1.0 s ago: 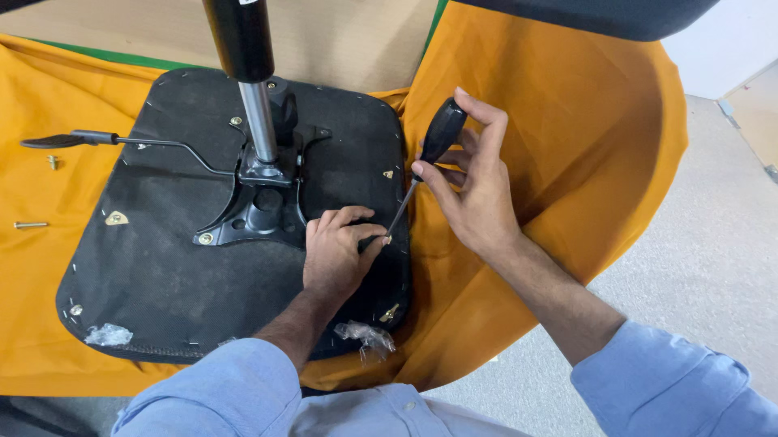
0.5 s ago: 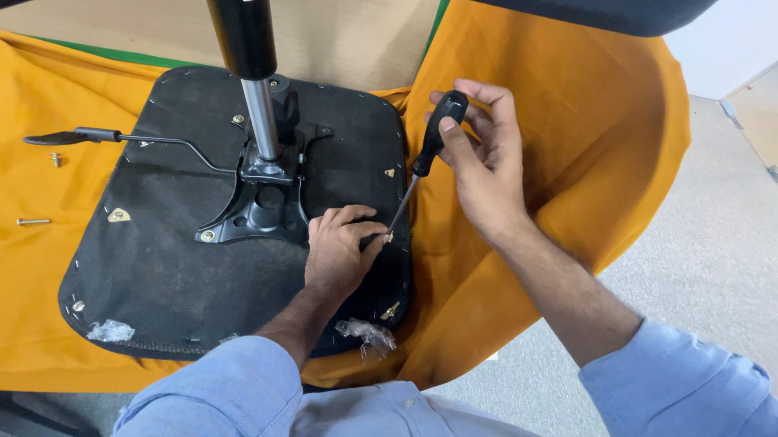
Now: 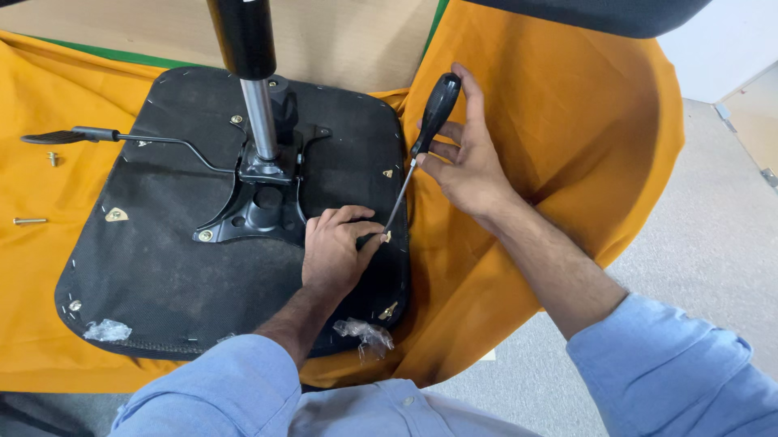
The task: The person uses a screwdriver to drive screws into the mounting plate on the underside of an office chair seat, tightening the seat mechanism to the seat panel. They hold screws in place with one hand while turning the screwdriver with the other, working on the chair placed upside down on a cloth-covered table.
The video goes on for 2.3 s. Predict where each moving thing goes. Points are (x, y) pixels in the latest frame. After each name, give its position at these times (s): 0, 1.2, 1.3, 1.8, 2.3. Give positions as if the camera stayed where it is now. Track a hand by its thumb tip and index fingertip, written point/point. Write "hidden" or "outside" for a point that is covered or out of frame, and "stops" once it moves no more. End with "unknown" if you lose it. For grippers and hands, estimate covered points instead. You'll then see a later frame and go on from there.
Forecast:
black-handled screwdriver: (422, 146) (415, 166) (414, 166) (424, 163) (401, 164)
right hand: (422, 158)/(457, 73) (413, 134)/(410, 118) (413, 137)/(409, 119) (428, 141)/(440, 90) (396, 148)/(403, 94)

